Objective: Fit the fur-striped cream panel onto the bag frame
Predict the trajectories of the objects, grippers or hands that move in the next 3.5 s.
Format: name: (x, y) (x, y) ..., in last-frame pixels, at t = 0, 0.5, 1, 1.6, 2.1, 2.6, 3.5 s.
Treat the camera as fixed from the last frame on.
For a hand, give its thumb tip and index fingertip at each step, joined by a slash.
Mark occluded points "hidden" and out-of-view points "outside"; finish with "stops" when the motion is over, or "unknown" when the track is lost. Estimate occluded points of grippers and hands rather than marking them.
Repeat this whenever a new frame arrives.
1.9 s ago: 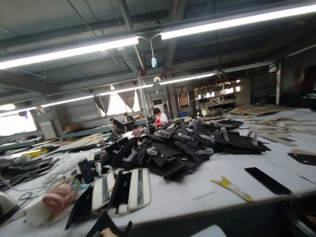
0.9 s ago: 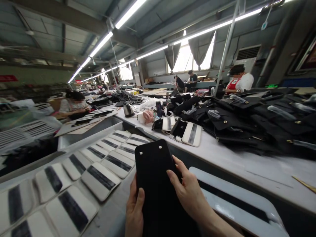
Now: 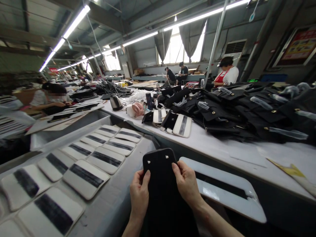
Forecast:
black bag with metal studs: (163, 199) (164, 195) (165, 188) (152, 194) (119, 189) (152, 193) (169, 192)
left hand: (149, 172)/(149, 171) (150, 166)/(148, 174) (146, 158)/(147, 172) (157, 176)/(158, 157) unknown
right hand: (173, 163)/(179, 175) (173, 159)/(179, 169) (174, 155)/(176, 164) (159, 171)/(165, 180) (202, 178)/(190, 172) (164, 167)/(162, 160) (180, 164)/(177, 167)

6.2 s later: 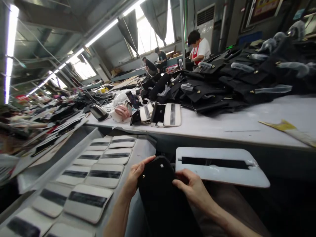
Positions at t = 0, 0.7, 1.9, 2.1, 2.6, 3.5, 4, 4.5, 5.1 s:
black bag with metal studs: (163, 201) (163, 197) (160, 206) (160, 208) (160, 209) (156, 211) (154, 203) (153, 201) (159, 204)
left hand: (144, 162)/(153, 158) (146, 162)/(153, 159) (160, 168)/(162, 166) (160, 167)/(162, 166) (140, 154)/(149, 154) (134, 194)/(136, 190) (135, 190)/(137, 191) (131, 186)/(127, 175) (136, 183)/(135, 173)
right hand: (175, 181)/(174, 179) (167, 162)/(168, 164) (167, 172)/(163, 172) (164, 175)/(164, 173) (162, 170)/(165, 170) (159, 172)/(165, 166) (160, 168)/(163, 169) (163, 168)/(165, 174) (165, 168)/(169, 173)

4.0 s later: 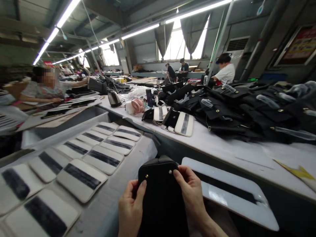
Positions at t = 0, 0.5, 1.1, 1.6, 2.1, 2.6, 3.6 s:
black bag with metal studs: (161, 203) (163, 199) (168, 205) (168, 205) (169, 205) (165, 212) (159, 212)
left hand: (144, 183)/(143, 185) (144, 177)/(138, 165) (148, 177)/(146, 167) (150, 178)/(150, 168) (153, 178)/(150, 168) (149, 174)/(145, 185) (146, 188)/(146, 190)
right hand: (175, 170)/(175, 172) (180, 171)/(178, 177) (182, 171)/(183, 177) (185, 172)/(184, 179) (183, 171)/(183, 179) (181, 172)/(178, 177) (172, 166)/(172, 178)

